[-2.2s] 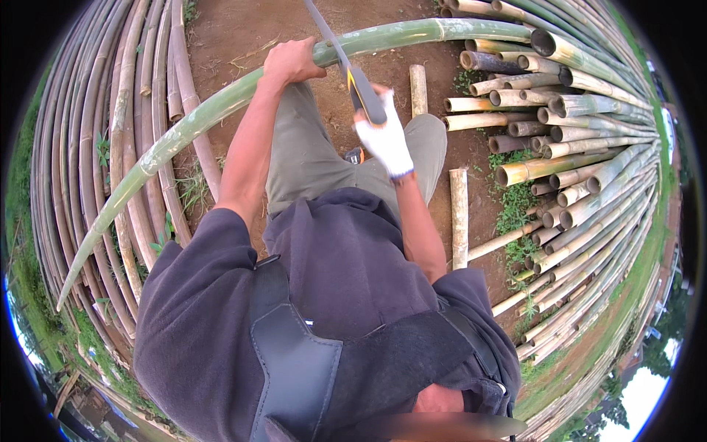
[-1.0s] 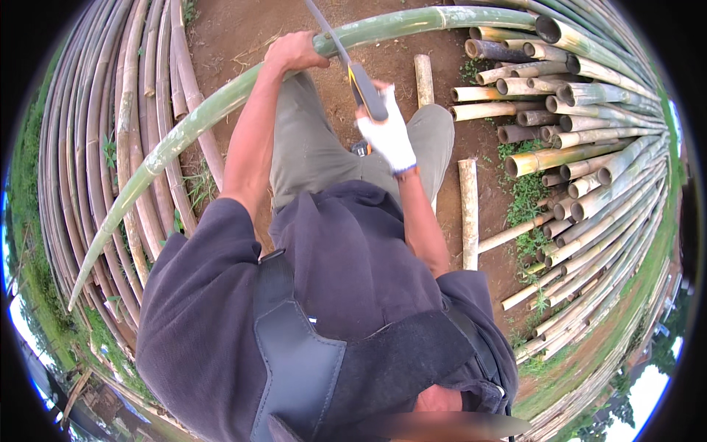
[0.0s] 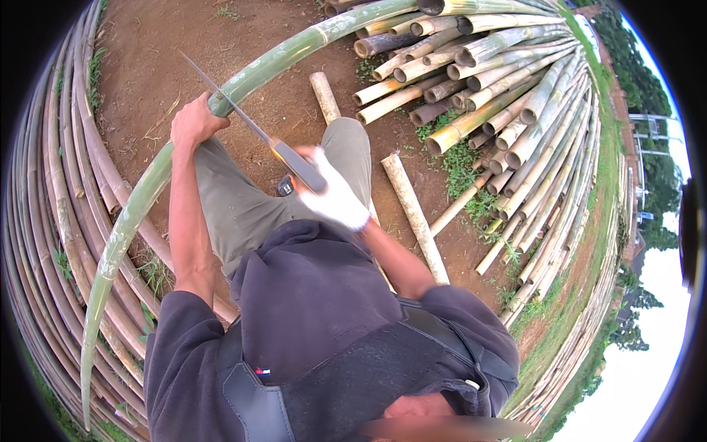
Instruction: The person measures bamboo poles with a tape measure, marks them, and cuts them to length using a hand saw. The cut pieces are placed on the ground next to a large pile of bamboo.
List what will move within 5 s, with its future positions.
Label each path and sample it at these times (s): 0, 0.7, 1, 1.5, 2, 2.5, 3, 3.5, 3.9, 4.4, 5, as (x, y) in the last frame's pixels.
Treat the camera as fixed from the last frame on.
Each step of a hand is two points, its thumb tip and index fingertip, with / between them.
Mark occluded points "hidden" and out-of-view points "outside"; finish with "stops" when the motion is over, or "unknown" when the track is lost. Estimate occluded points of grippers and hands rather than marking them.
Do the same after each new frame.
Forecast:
hand saw with yellow and black handle: (265, 137) (236, 97) (310, 196) (257, 137) (259, 135) (290, 179) (244, 109) (241, 105) (276, 148) (282, 104) (280, 115)
tapered green bamboo section: (130, 215) (131, 205) (133, 213) (120, 235) (112, 238) (107, 259) (102, 263) (103, 259) (107, 260) (115, 245) (114, 244)
long green bamboo pole: (320, 33) (331, 30) (320, 34) (319, 32) (321, 27) (325, 25) (330, 24) (332, 25) (311, 31) (322, 35) (333, 71)
left hand: (225, 123)/(213, 99) (223, 117)/(215, 94) (220, 124)/(211, 104) (218, 117)/(209, 95) (219, 118)/(207, 93) (273, 75)/(265, 51) (278, 71)/(272, 47) (280, 71)/(272, 47) (261, 83)/(255, 59) (254, 75)/(242, 55) (182, 168)/(163, 147)
right hand: (297, 183)/(297, 150) (258, 144)/(266, 115) (342, 254)/(339, 220) (291, 192)/(292, 159) (291, 186)/(289, 153) (328, 226)/(322, 190) (267, 161)/(269, 124) (260, 154)/(264, 119) (301, 193)/(302, 164) (313, 121)/(312, 127) (294, 146)/(292, 148)

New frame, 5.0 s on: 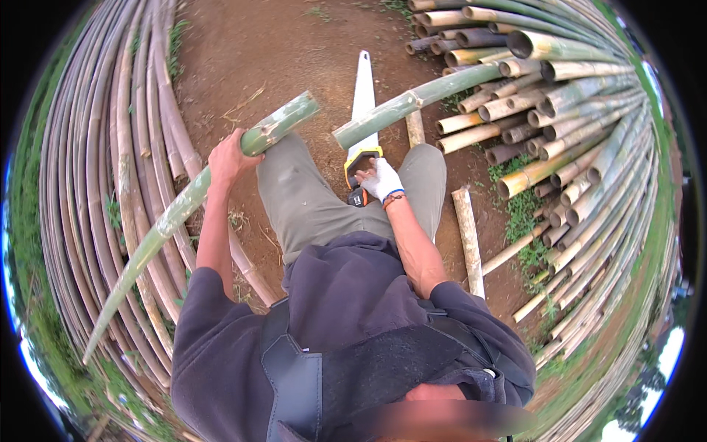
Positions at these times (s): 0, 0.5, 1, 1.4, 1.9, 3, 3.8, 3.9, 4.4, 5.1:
tapered green bamboo section: (177, 212) (226, 217) (334, 183) (349, 217) (287, 269) (320, 222) (379, 164) (375, 167) (409, 216) (356, 200)
left hand: (261, 158)/(245, 134) (312, 182)/(296, 148) (236, 156)/(219, 142) (152, 304)/(165, 318) (189, 294)/(203, 285) (125, 209)/(146, 199) (362, 102)/(365, 117) (356, 101)/(359, 115) (320, 84)/(315, 94) (346, 151)/(341, 118)
right hand: (372, 159)/(369, 160) (300, 224)/(298, 187) (380, 150)/(374, 141) (524, 151)/(507, 142) (539, 157)/(528, 151) (564, 240)/(557, 222) (496, 380)/(493, 374) (493, 384)/(490, 379) (514, 367)/(507, 363) (487, 369)/(480, 360)

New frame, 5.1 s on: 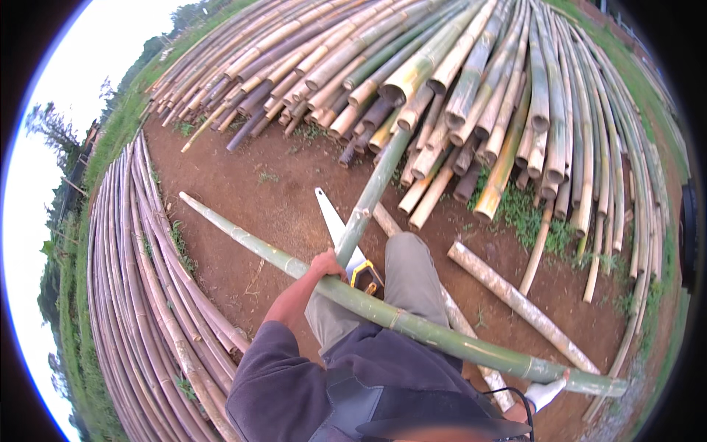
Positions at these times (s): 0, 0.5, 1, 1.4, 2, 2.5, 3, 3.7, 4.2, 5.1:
tapered green bamboo section: (376, 311) (373, 323) (376, 318) (379, 318) (382, 319) (383, 316) (385, 306) (403, 228) (364, 227) (364, 227)
long green bamboo pole: (373, 190) (363, 184) (364, 182) (369, 179) (367, 182) (368, 180) (345, 167) (349, 176) (346, 195) (348, 233)
left hand: (344, 279)/(328, 255) (336, 269)/(321, 251) (337, 265)/(319, 249) (340, 263)/(321, 246) (339, 263)/(326, 250) (340, 262)/(326, 247) (310, 247)/(301, 234) (316, 254)/(301, 238) (311, 282)/(303, 265) (281, 301)/(273, 276)
right hand: (570, 372)/(564, 367) (569, 380)/(563, 373) (569, 375)/(563, 366) (567, 379)/(560, 371) (565, 373)/(559, 371) (562, 367)/(556, 367) (565, 353)/(560, 350) (560, 252)/(556, 252) (441, 216)/(435, 217) (310, 275)/(313, 274)

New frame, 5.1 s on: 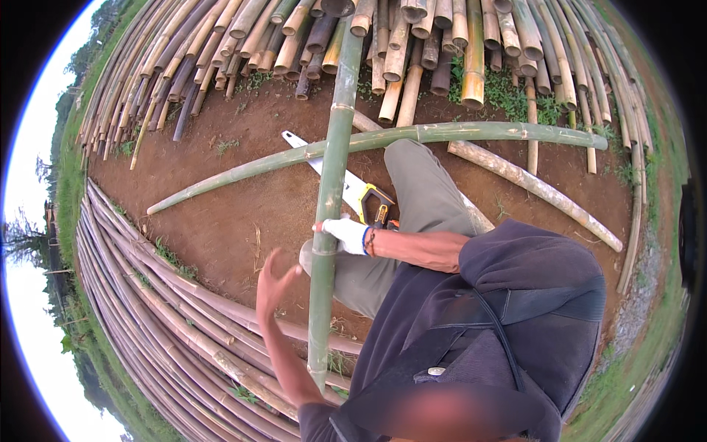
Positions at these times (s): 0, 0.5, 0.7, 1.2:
long green bamboo pole: (334, 166) (326, 165) (326, 177) (349, 199)
left hand: (296, 270)/(274, 248) (331, 264)/(315, 251) (329, 328)/(314, 312) (328, 377)/(315, 366)
right hand: (313, 228)/(315, 225) (351, 228)/(348, 229) (348, 118)/(352, 121) (339, 201)/(341, 201)

